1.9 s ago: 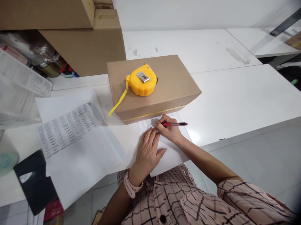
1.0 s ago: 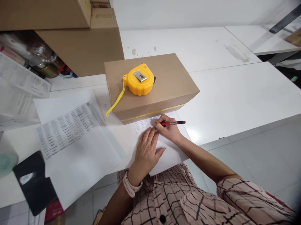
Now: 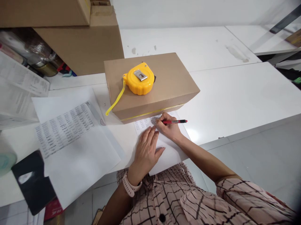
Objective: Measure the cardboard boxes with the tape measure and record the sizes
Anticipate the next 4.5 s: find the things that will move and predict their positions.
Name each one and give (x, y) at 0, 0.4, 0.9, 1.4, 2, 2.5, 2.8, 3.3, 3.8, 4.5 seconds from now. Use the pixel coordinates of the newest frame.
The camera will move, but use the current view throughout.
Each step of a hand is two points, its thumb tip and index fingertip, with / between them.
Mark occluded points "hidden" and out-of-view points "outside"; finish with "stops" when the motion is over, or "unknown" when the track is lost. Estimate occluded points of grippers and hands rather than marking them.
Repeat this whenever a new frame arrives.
yellow tape measure: (140, 79) (140, 79) (140, 79) (140, 79) (140, 79) (157, 88) (188, 105) (77, 81) (75, 82) (114, 132)
red and black pen: (173, 122) (172, 122) (172, 122) (180, 122) (191, 121) (195, 122) stops
left hand: (165, 147)/(159, 133) (165, 147)/(159, 133) (165, 147)/(159, 133) (164, 146)/(160, 133) (152, 126)/(155, 119) (168, 94)/(157, 74) (206, 116)/(184, 79) (69, 69)/(76, 68) (66, 73)/(74, 74) (123, 147)/(123, 116)
right hand: (156, 121)/(161, 124) (157, 121)/(162, 124) (157, 121)/(162, 124) (163, 119)/(167, 124) (200, 118)/(191, 110) (216, 114)/(208, 109) (241, 100)/(205, 91) (209, 54)/(211, 55) (177, 67)/(174, 73) (200, 46)/(193, 64)

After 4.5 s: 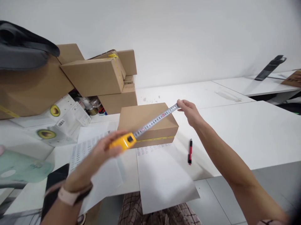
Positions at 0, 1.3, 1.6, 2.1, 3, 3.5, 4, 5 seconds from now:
yellow tape measure: (124, 142) (120, 157) (116, 144) (157, 162) (170, 181) (166, 189) (165, 187) (133, 137)
small cardboard box with yellow tape: (148, 125) (148, 125) (152, 127) (144, 121) (143, 123) (144, 119) (149, 118) (150, 117)
left hand: (127, 149)/(130, 135) (131, 159)/(118, 144) (123, 145)/(117, 130) (167, 169)/(156, 148) (179, 194)/(168, 165) (174, 202)/(164, 170) (170, 202)/(162, 172) (146, 148)/(134, 121)
right hand: (174, 101)/(176, 108) (181, 103)/(174, 106) (173, 108)/(171, 111) (157, 96)/(152, 96) (155, 101)/(152, 99) (155, 128)/(155, 119) (168, 124)/(166, 118) (188, 143)/(189, 148)

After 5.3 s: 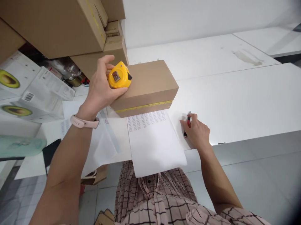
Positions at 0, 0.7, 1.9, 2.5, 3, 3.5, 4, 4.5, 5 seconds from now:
yellow tape measure: (119, 77) (127, 78) stops
red and black pen: (188, 124) (172, 125) (166, 126) (167, 125) (167, 125) (167, 125) (167, 125) (168, 125) (170, 124)
left hand: (125, 81)/(111, 59) (158, 162)/(163, 139) (162, 155)/(162, 141) stops
right hand: (183, 120)/(187, 117) (163, 118)/(163, 123) (151, 124)/(156, 127) (152, 123)/(157, 126) (152, 123)/(157, 126) (152, 123)/(157, 126) (153, 123)/(158, 126) (153, 123)/(158, 126) (155, 120)/(158, 122)

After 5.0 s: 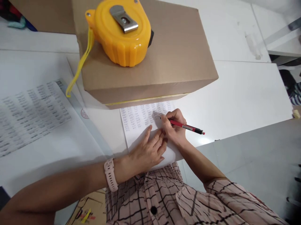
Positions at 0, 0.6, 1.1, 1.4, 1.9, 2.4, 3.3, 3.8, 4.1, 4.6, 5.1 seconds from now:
yellow tape measure: (122, 31) (122, 31) (165, 86) (171, 118) (96, 65) (11, 5) outside (151, 131) (162, 142) (78, 122) (38, 54)
red and black pen: (183, 126) (169, 122) (162, 120) stops
small cardboard box with yellow tape: (146, 56) (146, 56) (146, 56) (146, 56) (146, 56) (146, 56) (146, 56) (146, 56) (146, 56) (146, 56) (150, 40)
left hand: (165, 155)/(167, 139) (163, 130)/(180, 125) (226, 104)/(202, 45) unknown
right hand: (161, 116)/(166, 120) (177, 119)/(169, 112) (223, 121)/(216, 111) unknown

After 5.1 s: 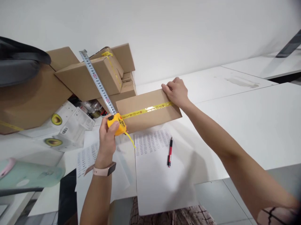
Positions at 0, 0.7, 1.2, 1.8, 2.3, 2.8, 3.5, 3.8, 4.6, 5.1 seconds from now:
yellow tape measure: (117, 124) (159, 157) (163, 160) (155, 178) (162, 188) (169, 206) (142, 172) (143, 170) (160, 168) (160, 168)
red and black pen: (170, 152) (170, 152) (170, 152) (170, 152) (170, 152) (170, 152) (171, 154) (177, 155) (171, 145) (181, 142)
small cardboard box with yellow tape: (148, 111) (145, 109) (145, 109) (146, 118) (146, 120) (150, 118) stops
white record sheet with handwriting: (163, 170) (163, 170) (163, 170) (163, 170) (163, 170) (163, 170) (163, 170) (163, 170) (171, 169) (170, 168)
left hand: (120, 124)/(115, 117) (164, 157)/(159, 147) (170, 165)/(162, 150) (162, 183)/(152, 163) (170, 202)/(161, 171) outside/(170, 186) (147, 176)/(142, 159) (151, 176)/(146, 159) (165, 172)/(160, 155) (165, 172)/(161, 155)
right hand: (162, 84)/(164, 91) (153, 91)/(144, 85) (151, 94)/(143, 90) (152, 100)/(152, 96) (164, 127)/(160, 119) unknown

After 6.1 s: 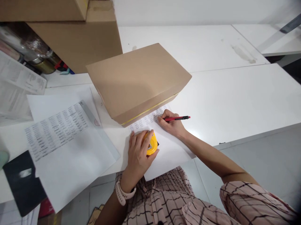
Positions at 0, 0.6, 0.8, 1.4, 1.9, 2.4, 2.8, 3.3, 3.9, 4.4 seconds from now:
yellow tape measure: (150, 144) (150, 143) (150, 143) (151, 143) (151, 143) (150, 143) (150, 143) (150, 143) (151, 173) (39, 116)
red and black pen: (174, 118) (175, 118) (175, 117) (176, 117) (176, 116) (177, 116) (183, 115) (193, 126) stops
left hand: (155, 146)/(153, 131) (155, 146)/(153, 131) (154, 146)/(153, 131) (155, 146)/(153, 131) (155, 146)/(153, 131) (154, 146)/(153, 131) (154, 146)/(153, 131) (154, 147)/(153, 132) (159, 180)/(145, 141) (47, 117)/(36, 81)
right hand: (157, 119)/(165, 122) (157, 118)/(165, 121) (158, 118)/(166, 121) (160, 117)/(167, 120) (160, 117)/(167, 120) (160, 117)/(168, 120) (165, 112)/(170, 116) (199, 121)/(188, 115) (202, 148)/(196, 141) (207, 41)/(213, 45)

